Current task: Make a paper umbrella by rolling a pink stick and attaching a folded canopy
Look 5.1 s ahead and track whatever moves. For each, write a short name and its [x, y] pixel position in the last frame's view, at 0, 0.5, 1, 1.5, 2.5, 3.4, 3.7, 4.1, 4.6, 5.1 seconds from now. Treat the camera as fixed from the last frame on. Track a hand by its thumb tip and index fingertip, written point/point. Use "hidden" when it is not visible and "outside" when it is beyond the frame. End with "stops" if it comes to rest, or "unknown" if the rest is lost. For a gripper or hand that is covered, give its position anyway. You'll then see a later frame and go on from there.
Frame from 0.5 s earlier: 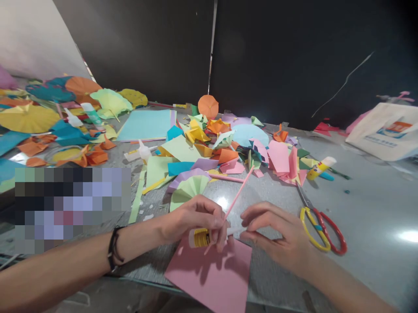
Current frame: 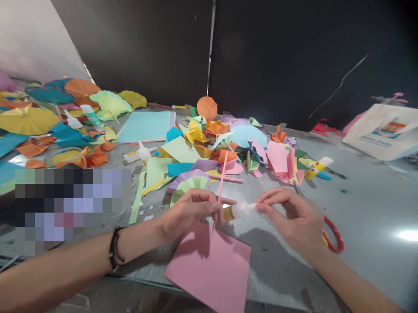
rolled pink paper stick: [219, 193] [227, 208] [226, 210] [227, 209] [224, 201] stops
small white glue bottle with yellow label: [236, 211] [267, 184] stops
left hand: [224, 206]/[214, 223] [231, 220]/[220, 233] [232, 220]/[220, 233] [229, 209]/[219, 232] [222, 201]/[210, 221] [220, 198]/[210, 221] [218, 195]/[211, 221] stops
right hand: [259, 204]/[265, 208] [284, 174]/[276, 174] [257, 196]/[249, 197] [257, 199]/[253, 206] [253, 208]/[241, 208] [248, 209]/[244, 214] [251, 205]/[245, 210] [246, 206]/[249, 212] [248, 209]/[246, 214] [253, 211]/[251, 219]

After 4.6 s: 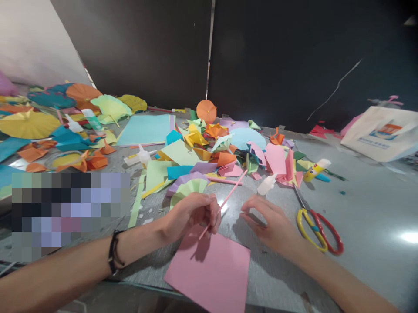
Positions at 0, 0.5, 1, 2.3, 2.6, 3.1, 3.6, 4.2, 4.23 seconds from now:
rolled pink paper stick: [223, 203] [223, 204] [224, 204] [222, 200] [226, 222] [247, 264] stops
left hand: [216, 197]/[211, 223] [215, 195]/[211, 223] [215, 195]/[211, 222] [214, 195]/[231, 209] [216, 198]/[232, 228] [219, 243]/[241, 277] [217, 309]/outside [235, 256]/[227, 258] [235, 254]/[227, 257]
right hand: [247, 211]/[245, 217] [252, 213]/[250, 222] [248, 217]/[238, 217] [245, 213]/[243, 219] [249, 210]/[241, 215] [247, 211]/[244, 218] [246, 211]/[244, 220] [255, 195]/[249, 199] [256, 191]/[252, 196]

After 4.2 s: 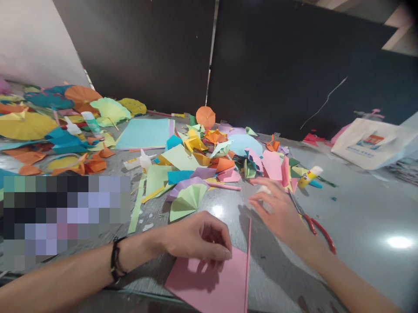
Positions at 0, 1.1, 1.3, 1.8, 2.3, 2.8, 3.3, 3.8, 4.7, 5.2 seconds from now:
blue and pink folded umbrella canopy: [252, 162] [256, 149] [244, 178] [231, 203] [227, 207] [238, 212] [237, 210] [239, 216] [239, 214] [236, 209]
left hand: [236, 257]/[228, 260] [234, 227]/[225, 231] [230, 213]/[222, 219] [222, 223]/[219, 211] [221, 210]/[224, 207] [224, 211]/[221, 207] [218, 214]/[223, 215] [216, 225]/[232, 226] [216, 222]/[229, 225] [216, 218]/[227, 221]
right hand: [255, 195]/[251, 201] [271, 153]/[276, 156] [273, 176]/[282, 182] [261, 199]/[268, 208] [253, 204]/[257, 209] [248, 204]/[244, 206] [246, 210]/[243, 209] [248, 209]/[246, 212] [254, 201]/[249, 196] [274, 193]/[270, 217]

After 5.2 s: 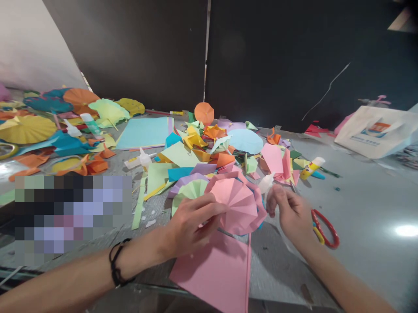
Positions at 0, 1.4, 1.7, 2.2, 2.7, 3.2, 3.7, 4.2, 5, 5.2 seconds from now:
blue and pink folded umbrella canopy: [236, 203] [231, 207] [231, 207] [230, 207] [231, 208] [233, 212] [235, 215] [238, 216] [236, 208] [236, 207]
left hand: [216, 213]/[227, 216] [223, 227]/[233, 227] [224, 226]/[232, 227] [227, 229]/[233, 229] [229, 229]/[230, 229] [223, 224]/[232, 227] [225, 227]/[234, 228] [225, 227]/[232, 229] [215, 211]/[229, 209] [213, 208]/[226, 207]
right hand: [274, 186]/[271, 210] [253, 209]/[247, 206] [254, 207]/[249, 206] [255, 207]/[248, 210] [254, 211]/[249, 213] [253, 216]/[249, 220] [250, 228]/[247, 234] [262, 216]/[262, 218] [266, 194]/[262, 192] [265, 195]/[261, 193]

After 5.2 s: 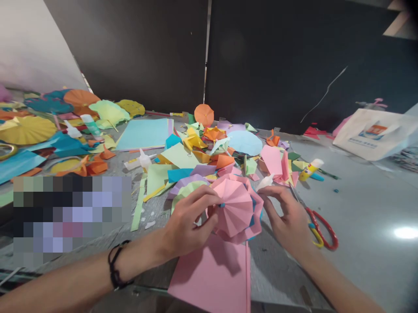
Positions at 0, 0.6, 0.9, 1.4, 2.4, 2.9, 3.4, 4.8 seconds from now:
blue and pink folded umbrella canopy: [235, 209] [231, 202] [234, 206] [238, 205] [241, 203] [241, 201] [239, 197] [227, 185]
left hand: [213, 209]/[225, 208] [220, 199]/[216, 197] [225, 205]/[218, 203] [225, 205]/[221, 204] [226, 207]/[223, 213] [223, 205]/[219, 211] [224, 203]/[220, 212] [219, 192]/[211, 201]
right hand: [264, 196]/[260, 194] [251, 207]/[247, 198] [253, 208]/[249, 204] [257, 201]/[254, 200] [255, 195]/[252, 198] [260, 191]/[257, 194] [257, 189]/[254, 194] [256, 196]/[250, 190]

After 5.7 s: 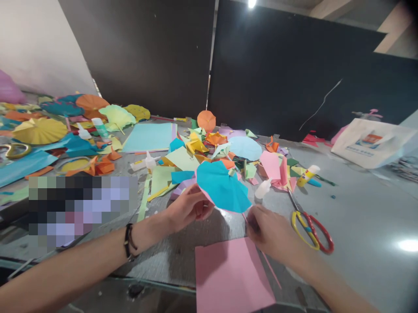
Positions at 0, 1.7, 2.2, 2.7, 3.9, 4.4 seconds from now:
rolled pink paper stick: [262, 250] hidden [268, 213] [265, 211] [264, 184] [266, 180]
blue and pink folded umbrella canopy: [222, 187] [228, 212] [230, 225] [229, 210] [240, 209] [245, 204]
left hand: [217, 195]/[206, 201] [223, 212]/[229, 203] [230, 221]/[234, 215] [220, 206]/[228, 201] [226, 230]/[223, 218] [223, 230]/[226, 216]

